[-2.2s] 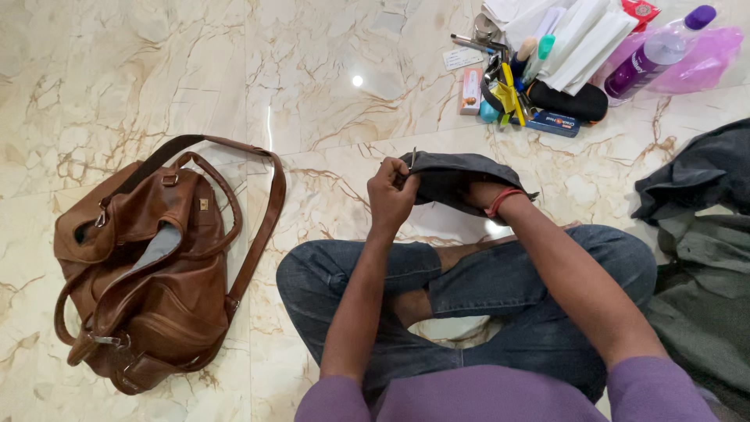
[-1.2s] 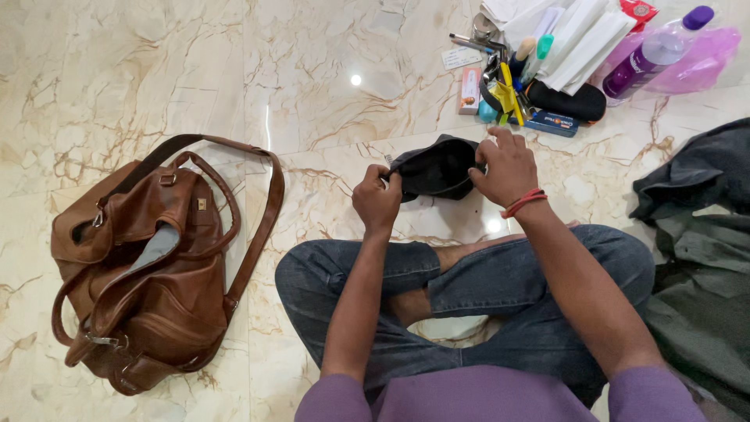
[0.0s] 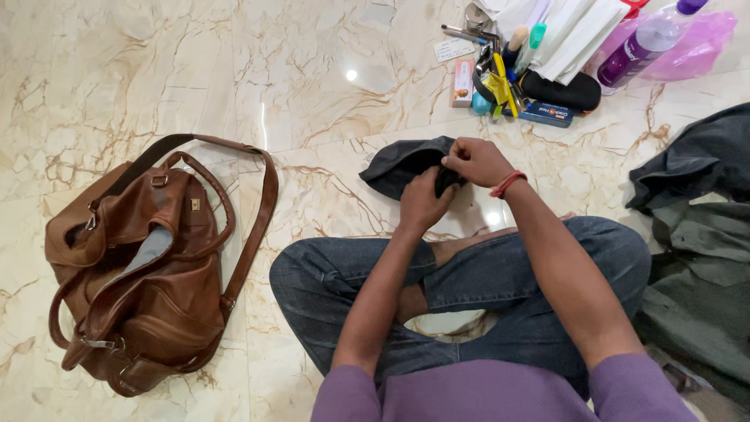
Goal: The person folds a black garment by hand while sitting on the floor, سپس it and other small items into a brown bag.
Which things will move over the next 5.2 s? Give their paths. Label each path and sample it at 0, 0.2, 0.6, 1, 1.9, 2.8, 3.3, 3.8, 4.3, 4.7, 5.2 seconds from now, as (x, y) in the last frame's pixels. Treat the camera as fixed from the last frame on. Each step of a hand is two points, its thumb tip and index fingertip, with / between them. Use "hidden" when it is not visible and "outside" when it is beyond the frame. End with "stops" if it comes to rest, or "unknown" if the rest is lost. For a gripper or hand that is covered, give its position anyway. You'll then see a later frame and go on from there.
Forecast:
black fabric pouch: (410, 164) (415, 162) (418, 165) (425, 170) (431, 167) (444, 161) (430, 156) (428, 154) (427, 163) stops
left hand: (455, 187)/(443, 168) (441, 175)/(436, 169) (431, 175)/(427, 168) (431, 171)/(426, 164) (388, 172)/(385, 173) (368, 162)/(370, 161) (384, 198)/(378, 199) (419, 192)/(406, 158) (423, 185)/(417, 157) (420, 176)/(411, 136) (416, 178)/(410, 136)
right hand: (449, 162)/(456, 162) (453, 157)/(446, 156) (443, 170)/(442, 162) (442, 169)/(443, 164) (480, 141)/(482, 137) (513, 120)/(516, 116) (483, 171)/(493, 170) (443, 192)/(444, 157) (437, 177)/(437, 161) (419, 169)/(421, 139) (404, 171)/(415, 136)

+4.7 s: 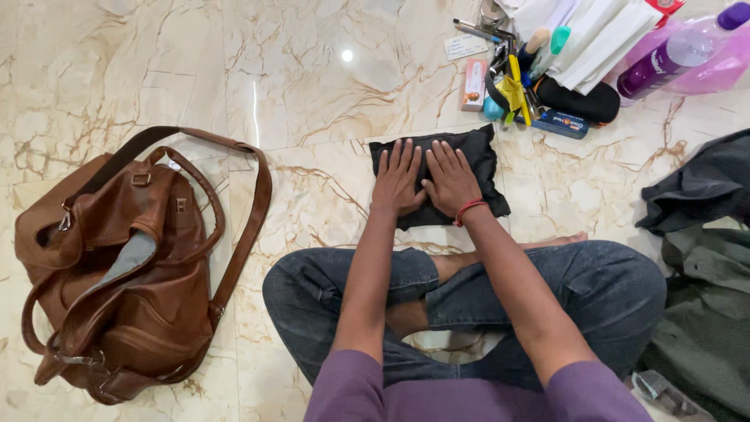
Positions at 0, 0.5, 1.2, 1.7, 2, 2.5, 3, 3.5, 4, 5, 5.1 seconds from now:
left hand: (426, 188)/(418, 146) (421, 189)/(417, 145) (434, 185)/(411, 140) (431, 178)/(401, 138) (434, 177)/(405, 131) (427, 183)/(420, 143) (427, 183)/(411, 142) (429, 175)/(402, 139) (419, 168)/(393, 139) (432, 201)/(415, 172) (430, 203)/(413, 173)
right hand: (425, 182)/(429, 150) (410, 183)/(422, 146) (441, 156)/(462, 127) (441, 157)/(463, 126) (434, 150)/(453, 122) (402, 178)/(413, 142) (419, 167)/(431, 136) (438, 156)/(458, 128) (445, 153)/(467, 126) (492, 163)/(514, 151) (490, 164)/(510, 150)

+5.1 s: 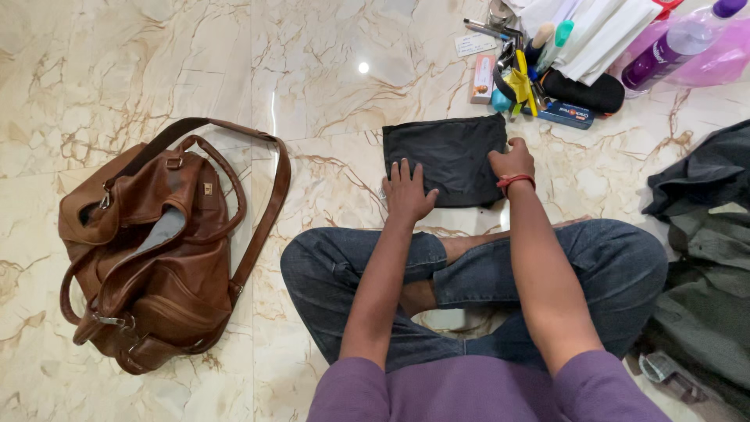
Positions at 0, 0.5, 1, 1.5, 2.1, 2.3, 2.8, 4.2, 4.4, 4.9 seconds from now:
black fabric pouch: (446, 161) (431, 157) (418, 159) (397, 155) (392, 158) (391, 158) (397, 156) (444, 148) stops
left hand: (435, 192)/(418, 164) (470, 205)/(452, 171) (448, 180)/(442, 174) (389, 175)/(387, 175) (385, 171)/(388, 185) (383, 174)/(383, 184) (385, 172)/(377, 168) (426, 166)/(405, 156) (425, 176)/(409, 155) (427, 185)/(409, 154)
right hand: (493, 154)/(513, 142) (465, 154)/(479, 132) (450, 159)/(455, 137) (427, 195)/(428, 169) (434, 191)/(423, 180) (434, 190)/(422, 178) (432, 199)/(422, 175) (446, 167)/(457, 143) (453, 162)/(470, 132) (456, 136)/(476, 107)

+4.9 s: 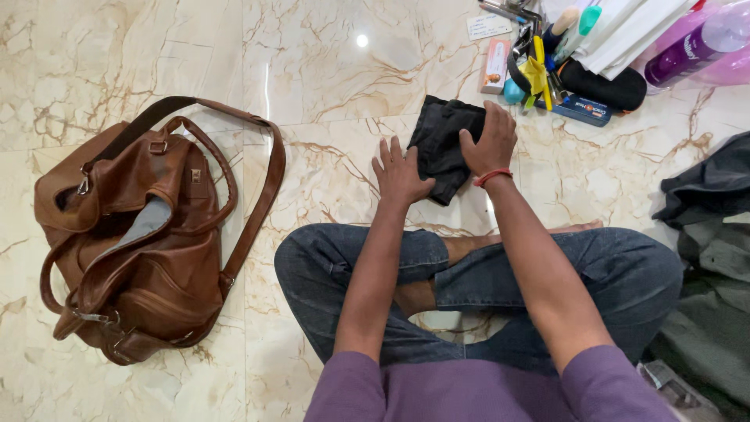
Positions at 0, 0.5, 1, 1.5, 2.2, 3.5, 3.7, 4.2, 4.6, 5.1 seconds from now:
black fabric pouch: (445, 145) (444, 143) (442, 143) (432, 149) (432, 152) (411, 137) (416, 140) (422, 153) (429, 149) (526, 79)
left hand: (430, 183)/(413, 149) (414, 148)/(407, 150) (407, 158)/(401, 152) (409, 152)/(396, 146) (419, 161)/(409, 156) (419, 159)/(416, 156) (421, 172)/(418, 171) (406, 162)/(386, 139) (429, 162)/(424, 145) (398, 144)/(374, 99)
right hand: (464, 133)/(487, 102) (477, 124)/(474, 121) (479, 120)/(479, 118) (474, 125)/(475, 124) (451, 129)/(456, 120) (422, 175)/(422, 144) (430, 163)/(434, 135) (438, 161)/(464, 131) (434, 145)/(442, 145) (541, 57)/(550, 51)

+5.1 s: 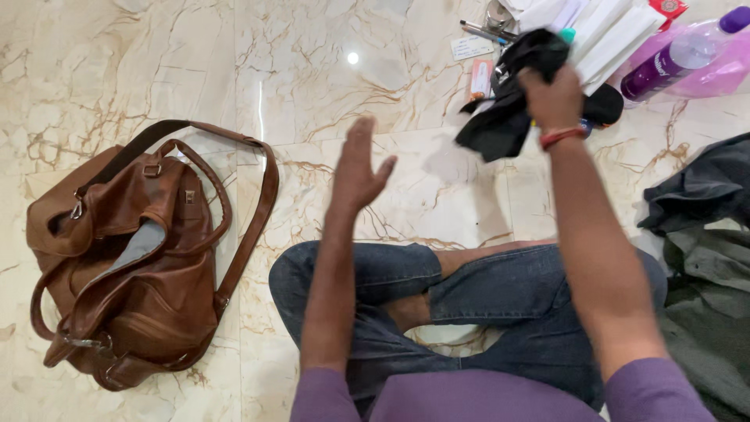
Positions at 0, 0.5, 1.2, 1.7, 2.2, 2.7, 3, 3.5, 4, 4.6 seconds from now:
black fabric pouch: (512, 96) (663, 19) (651, 45) stops
brown leather duffel bag: (124, 265) (124, 264) (195, 237) (346, 130) (361, 125) (373, 128) (378, 118) (385, 127) (394, 143) (358, 148)
left hand: (393, 159)/(369, 117) (167, 236)/(82, 240) (270, 181)/(272, 176) (412, 228)/(418, 223) (369, 150)/(364, 150) (320, 86)/(317, 88) (252, 27)/(259, 48) (304, 69)/(309, 97) (326, 154)/(324, 168) (196, 143)/(211, 163)
right hand: (527, 75)/(535, 69) (670, 40)/(715, 1) (506, 135)/(515, 106) (402, 171)/(425, 117) (408, 134)/(410, 111) (490, 109)/(498, 91) (508, 113)/(513, 110) (361, 212)/(361, 163) (373, 275)/(371, 263) (391, 253)/(368, 226)

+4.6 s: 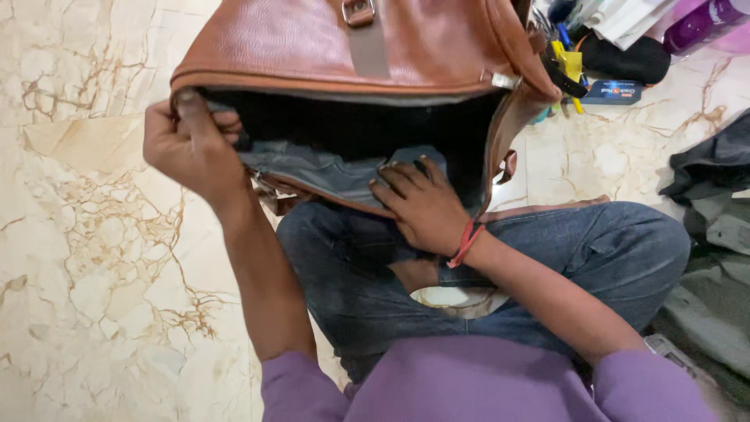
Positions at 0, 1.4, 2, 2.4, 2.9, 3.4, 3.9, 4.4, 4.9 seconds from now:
brown leather duffel bag: (363, 100) (100, 283) (130, 274) stops
dark blue cream box: (611, 91) (611, 91) (611, 91) (611, 91) (676, 101) (639, 95) (659, 94) stops
left hand: (181, 86)/(199, 110) (28, 388)/outside (157, 199)/(129, 186) (384, 123)/(361, 91) (419, 143)/(413, 123) (423, 146)/(418, 128) (424, 152)/(420, 133) stops
right hand: (396, 217)/(372, 187) (511, 114)/(532, 91) (547, 142)/(555, 129) (554, 140)/(564, 116) (586, 118)/(604, 121) (616, 114)/(630, 110) (588, 123)/(585, 121) (562, 134)/(570, 105) (535, 131)/(535, 103)

